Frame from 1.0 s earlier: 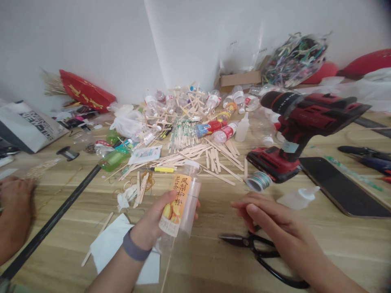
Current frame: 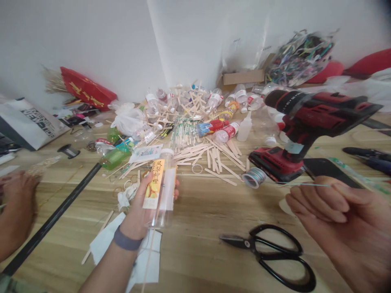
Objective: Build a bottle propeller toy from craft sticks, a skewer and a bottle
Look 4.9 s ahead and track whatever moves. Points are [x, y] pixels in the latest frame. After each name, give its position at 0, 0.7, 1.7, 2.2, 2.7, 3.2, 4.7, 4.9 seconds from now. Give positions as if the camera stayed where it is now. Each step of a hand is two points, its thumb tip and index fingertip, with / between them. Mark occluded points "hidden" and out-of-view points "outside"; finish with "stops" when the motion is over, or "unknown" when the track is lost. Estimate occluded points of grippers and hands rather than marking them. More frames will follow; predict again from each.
clear bottle with orange label and skewer: [161, 190] [171, 196] [175, 203] [181, 206] [174, 201] [179, 203] stops
thin pull string: [263, 184] [230, 199] [215, 211] [218, 214] [218, 208] [218, 215] [211, 208] [213, 214]
left hand: [158, 173]/[173, 174] [169, 178]/[184, 183] [168, 186]/[188, 191] [179, 189]/[193, 198] [171, 184]/[188, 190] [176, 186]/[192, 193] stops
right hand: [322, 175]/[343, 213] [273, 205]/[273, 235] [239, 214]/[224, 226] [233, 219]/[220, 231] [244, 216]/[236, 234] [236, 222]/[227, 239] [228, 227]/[213, 209] [227, 228]/[212, 212]

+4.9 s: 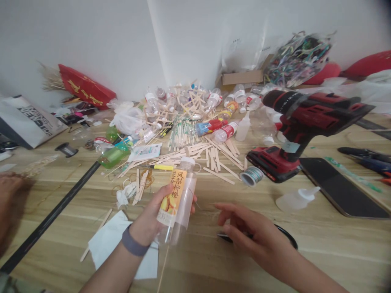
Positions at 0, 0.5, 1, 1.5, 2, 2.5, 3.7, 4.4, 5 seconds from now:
clear bottle with orange label and skewer: [177, 202] [189, 214] [175, 202] [176, 203] [175, 203] [187, 223] [163, 192] stops
thin pull string: [211, 212] [209, 212] [207, 212] [217, 205] [212, 207] [220, 216] [233, 181] [255, 177] [255, 173]
left hand: [174, 184]/[190, 191] [190, 201]/[203, 201] [174, 185]/[189, 192] [174, 186]/[189, 191] [172, 185]/[191, 192] [190, 206]/[203, 209] [164, 175]/[177, 179] stops
right hand: [224, 225]/[210, 210] [209, 238]/[200, 204] [226, 224]/[214, 233] [240, 211]/[235, 220] [226, 213]/[216, 195] [230, 204]/[229, 180] [287, 177]/[285, 190] [317, 169]/[331, 189] [324, 164]/[339, 192]

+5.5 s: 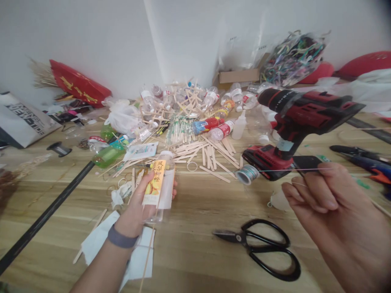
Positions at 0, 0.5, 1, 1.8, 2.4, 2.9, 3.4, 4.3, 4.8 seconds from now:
clear bottle with orange label and skewer: [158, 188] [167, 188] [184, 192] [208, 182] [208, 178] [212, 178] [218, 177] [221, 181] [222, 183]
thin pull string: [250, 171] [264, 192] [284, 224] stops
yellow rubber band: hidden hidden hidden [141, 176] [139, 168] [149, 180] [198, 230] [213, 232] [208, 227]
left hand: [159, 170]/[171, 176] [167, 176]/[175, 178] [186, 179]/[190, 182] [149, 184]/[149, 188] [138, 159]/[138, 162] [147, 171]/[145, 175] [203, 222]/[197, 230] [206, 229]/[207, 240] [200, 220]/[201, 227]

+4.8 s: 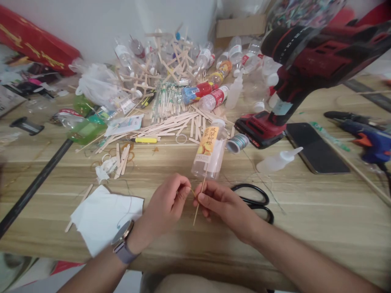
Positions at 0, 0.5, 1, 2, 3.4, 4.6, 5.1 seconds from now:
clear bottle with orange label and skewer: [210, 151] [213, 153] [213, 153] [212, 151] [210, 143] [210, 140] [199, 139]
left hand: [186, 188]/[187, 193] [188, 191]/[191, 195] [190, 197]/[191, 200] [187, 188]/[179, 208] [188, 193]/[196, 211] [182, 194]/[177, 209] [180, 188]/[190, 186]
right hand: [195, 193]/[197, 198] [190, 199]/[193, 199] [192, 190]/[193, 199] [206, 200]/[194, 206] [196, 190]/[200, 200] [197, 185]/[201, 198] [194, 195]/[197, 204]

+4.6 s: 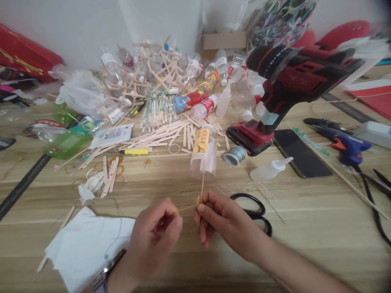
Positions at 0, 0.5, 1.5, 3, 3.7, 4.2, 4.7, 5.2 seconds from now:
clear bottle with orange label and skewer: [204, 152] [193, 151] [176, 163] [172, 158] [171, 155] [175, 157] [176, 157] [180, 151]
yellow rubber band: [189, 207] [193, 207] [188, 221] [186, 215] [184, 220] [192, 216] [192, 220] [199, 213]
left hand: [178, 213]/[173, 232] [176, 206]/[186, 202] [190, 221]/[186, 231] [187, 208]/[184, 215] [190, 203]/[182, 210] [193, 207]/[185, 217] [193, 205]/[188, 215] [196, 229]/[205, 233]
right hand: [194, 203]/[198, 216] [190, 212]/[194, 222] [183, 221]/[194, 226] [191, 225]/[197, 240] [190, 244]/[188, 245] [189, 233]/[192, 245] [179, 245]/[203, 252] [186, 223]/[204, 236]

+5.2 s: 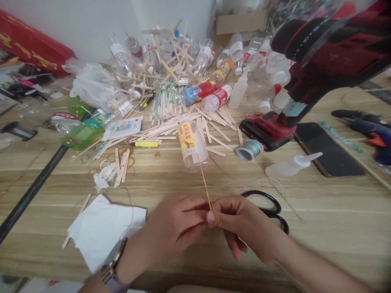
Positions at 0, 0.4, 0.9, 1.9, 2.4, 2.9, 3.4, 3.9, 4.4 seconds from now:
clear bottle with orange label and skewer: [192, 144] [192, 143] [189, 144] [166, 149] [198, 147] [181, 151] [180, 147] [180, 147] [186, 147]
yellow rubber band: [211, 208] [206, 199] [201, 191] [197, 202] [203, 207] [202, 210] [201, 217] [200, 206] [205, 215]
left hand: [208, 222]/[217, 227] [202, 223]/[192, 229] [183, 197]/[191, 201] [205, 208]/[203, 212] [213, 219]/[209, 226] [212, 212]/[207, 221] [206, 201]/[200, 211] [203, 201]/[196, 210] [205, 203]/[207, 219]
right hand: [199, 217]/[217, 230] [202, 206]/[212, 224] [201, 209]/[207, 230] [199, 226]/[202, 243] [197, 239]/[196, 221] [203, 214]/[202, 220] [200, 240]/[213, 243] [212, 199]/[232, 233] [196, 243]/[205, 258]

